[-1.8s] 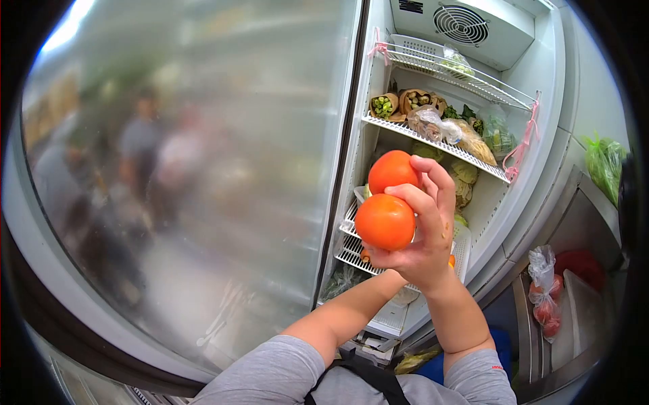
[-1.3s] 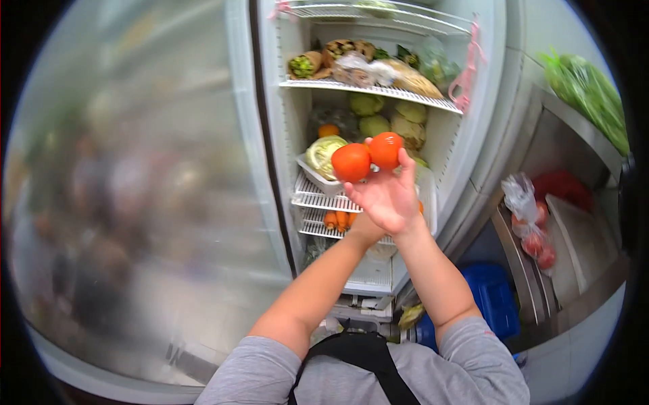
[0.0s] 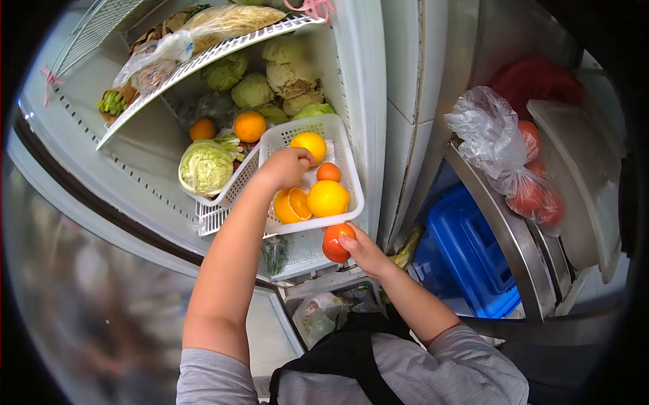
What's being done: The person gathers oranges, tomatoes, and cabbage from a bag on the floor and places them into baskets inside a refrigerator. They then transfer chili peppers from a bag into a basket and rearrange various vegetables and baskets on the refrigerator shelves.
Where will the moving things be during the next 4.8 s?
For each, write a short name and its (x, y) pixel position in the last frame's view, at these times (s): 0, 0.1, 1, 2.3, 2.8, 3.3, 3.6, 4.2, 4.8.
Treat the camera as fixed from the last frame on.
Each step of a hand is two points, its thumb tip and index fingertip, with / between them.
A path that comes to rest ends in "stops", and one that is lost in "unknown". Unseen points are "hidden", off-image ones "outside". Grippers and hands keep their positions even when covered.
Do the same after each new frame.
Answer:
pair of red tomatoes: (338, 243) (337, 242) (329, 246) (287, 346) outside hidden hidden hidden hidden
small orange-red tomato: (329, 173) (329, 173) (277, 256) (263, 342) outside hidden hidden hidden hidden
small red tomato: hidden hidden (296, 264) (276, 359) outside hidden hidden hidden hidden
left hand: (307, 161)/(311, 159) (317, 161)/(313, 164) (254, 263)/(288, 242) (250, 344)/(269, 334) outside outside outside (209, 403)/(210, 399) (280, 323)/(272, 308)
right hand: (339, 235)/(329, 228) (338, 235)/(328, 228) (339, 221)/(323, 222) (310, 232)/(314, 220) (315, 232)/(316, 220) (319, 230)/(316, 220) (321, 228)/(317, 221) (325, 230)/(320, 222) (334, 226)/(329, 226)

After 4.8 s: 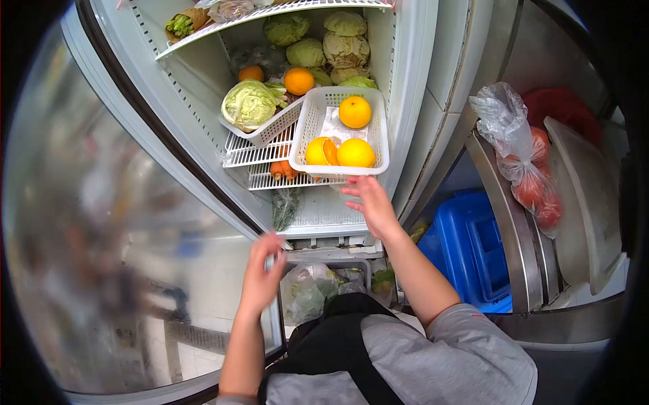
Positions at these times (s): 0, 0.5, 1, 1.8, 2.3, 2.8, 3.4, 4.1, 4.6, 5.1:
white plastic fruit basket: (341, 132) (341, 140) (330, 146) (324, 151) (318, 144) (307, 145) (321, 138) (327, 140) (334, 139) (338, 141)
yellow-orange orange: (355, 112) (355, 112) (355, 112) (338, 57) hidden hidden (300, 83) (334, 71) (341, 109) (333, 86)
whole orange: (298, 81) (298, 81) (298, 81) (298, 81) (304, 69) (337, 141) stops
darker whole orange: (251, 75) (251, 75) (251, 75) (251, 75) (251, 75) (245, 76) (263, 53) (318, 118) stops
left hand: (283, 255)/(279, 239) (305, 165)/(309, 157) (303, 171)/(307, 161) (294, 177)/(307, 173) (291, 170)/(305, 169) (296, 167)/(307, 164) (294, 162)/(304, 158) (298, 161)/(309, 159) (298, 156)/(316, 156) (306, 167)/(320, 164)
right hand: (357, 177)/(351, 178) (382, 183)/(387, 177) (363, 181)/(374, 150) (326, 59)/(339, 33) (296, 80)/(303, 54) (242, 73)/(240, 59) (269, 37)/(281, 22) (328, 59)/(338, 51) (346, 105)/(345, 91) (340, 105)/(321, 75)

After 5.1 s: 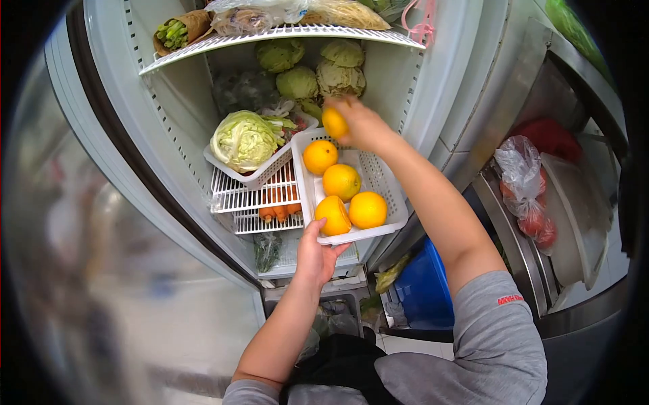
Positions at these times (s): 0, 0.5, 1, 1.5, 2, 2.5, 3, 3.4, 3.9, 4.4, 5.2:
whole orange: (341, 182) (348, 173) (343, 105) stops
darker whole orange: (320, 157) (320, 157) (333, 158) (314, 99) stops
clear plastic tomato bag: (525, 190) (525, 190) (525, 190) (525, 190) (531, 190) (339, 153) (351, 141) (346, 145) (357, 139) (351, 144) (340, 153)
left hand: (322, 216)/(330, 210) (316, 206)/(324, 201) (314, 201)/(323, 199) (316, 189)/(323, 185) (326, 220)/(278, 198) (344, 226)/(347, 196) (353, 135)/(346, 136) (338, 131)/(339, 140) (325, 120)/(317, 134) (332, 124)/(318, 129) (330, 127)/(321, 124)
right hand: (348, 145)/(328, 111) (334, 171)/(332, 134) (336, 172)/(327, 145) (457, 118)/(464, 104) (552, 192)/(556, 176) (360, 125)/(352, 117) (366, 113)/(360, 104) (347, 116)/(340, 117) (385, 97)/(377, 95) (366, 101)/(359, 107) (368, 162)/(368, 159)

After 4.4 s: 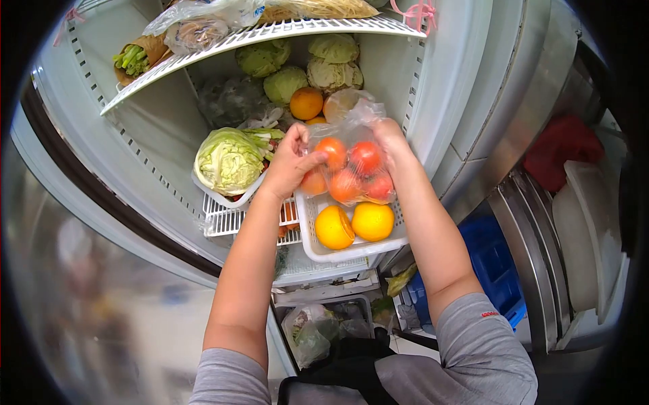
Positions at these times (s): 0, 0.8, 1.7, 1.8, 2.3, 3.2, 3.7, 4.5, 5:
clear plastic tomato bag: (347, 157) (337, 164) (354, 161) (352, 158) (350, 164) (363, 135) (365, 133) (306, 143) (306, 201)
left hand: (318, 141)/(303, 147) (322, 138)/(311, 135) (351, 147)/(339, 141) (346, 147)/(338, 141) (331, 131)/(332, 139) (346, 151)/(334, 143) (336, 138)/(334, 136) (258, 128)/(265, 122) (291, 197)/(276, 172)
right hand: (360, 106)/(353, 112) (368, 176)/(367, 172) (363, 102)/(367, 106) (356, 104)/(361, 104) (352, 129)/(356, 127) (367, 86)/(370, 87) (373, 89)/(365, 93) (333, 161)/(344, 131) (342, 158)/(335, 142)

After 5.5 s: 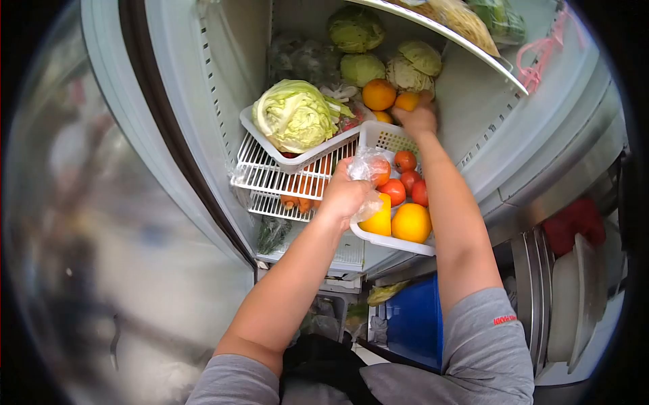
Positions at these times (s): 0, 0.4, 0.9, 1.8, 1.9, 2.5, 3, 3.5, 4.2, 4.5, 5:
white plastic fruit basket: (398, 189) (396, 188) (400, 186) (397, 192) (398, 190) (405, 185) (482, 293) hidden hidden hidden hidden
yellow-orange orange: (381, 117) (381, 117) (381, 117) (382, 113) (385, 107) (409, 171) (409, 171) hidden hidden hidden hidden
whole orange: (408, 102) (374, 152) (374, 152) (374, 152) (374, 152) (374, 152) (374, 152) hidden hidden hidden hidden
darker whole orange: (378, 94) (379, 95) (426, 152) (426, 152) (426, 152) (426, 152) (426, 152) hidden hidden hidden hidden
clear plastic tomato bag: (367, 180) (368, 180) (370, 178) (371, 184) (370, 185) (363, 179) (404, 293) hidden outside (379, 318) (386, 342)
left hand: (371, 182)/(358, 155) (371, 182)/(360, 155) (370, 183)/(358, 155) (372, 189)/(361, 159) (375, 188)/(361, 160) (377, 185)/(366, 157) (422, 303)/(404, 254) unknown
right hand: (396, 107)/(426, 90) (378, 98)/(395, 83) (410, 77)/(429, 80) (385, 126)/(385, 103) (389, 117)/(391, 92) (409, 245)/(427, 223) (455, 352)/(476, 329) unknown

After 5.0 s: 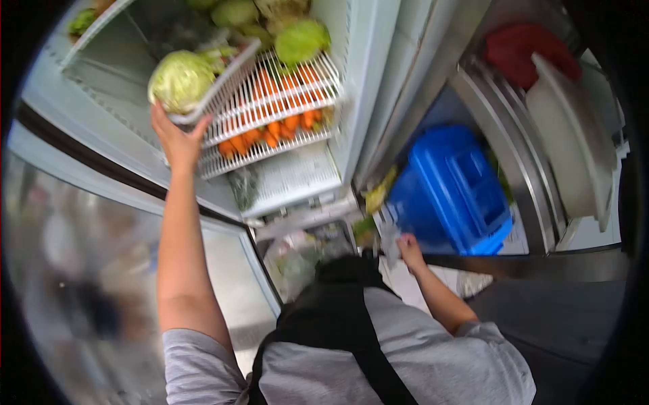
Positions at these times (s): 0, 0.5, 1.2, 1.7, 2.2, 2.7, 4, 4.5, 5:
clear plastic tomato bag: (391, 243) (366, 233) hidden hidden hidden hidden hidden hidden hidden
pale trimmed cabbage: (182, 81) (182, 81) (233, 67) (318, 34) (301, 61) (300, 63) hidden (302, 64) (301, 65)
white plastic vegetable basket: (206, 86) (237, 96) (236, 89) (200, 77) (200, 77) (200, 77) hidden (201, 115) (173, 47)
clear bag of red chili peppers: hidden hidden hidden (199, 84) (228, 82) (191, 82) hidden (227, 83) (207, 79)
left hand: (209, 111)/(158, 97) (252, 110)/(224, 85) (234, 84)/(189, 60) (163, 40)/(124, 28) (216, 72)/(199, 64) (156, 60)/(173, 60) (188, 100)/(190, 91) (195, 96)/(190, 88) (207, 92)/(196, 74)
right hand: (398, 238)/(400, 236) (370, 235)/(374, 225) (261, 116)/(280, 65) (285, 81)/(367, 26) (292, 74)/(323, 35) (299, 75)/(329, 45) (300, 79)/(322, 53) (299, 79)/(322, 51) (305, 72)/(323, 44)

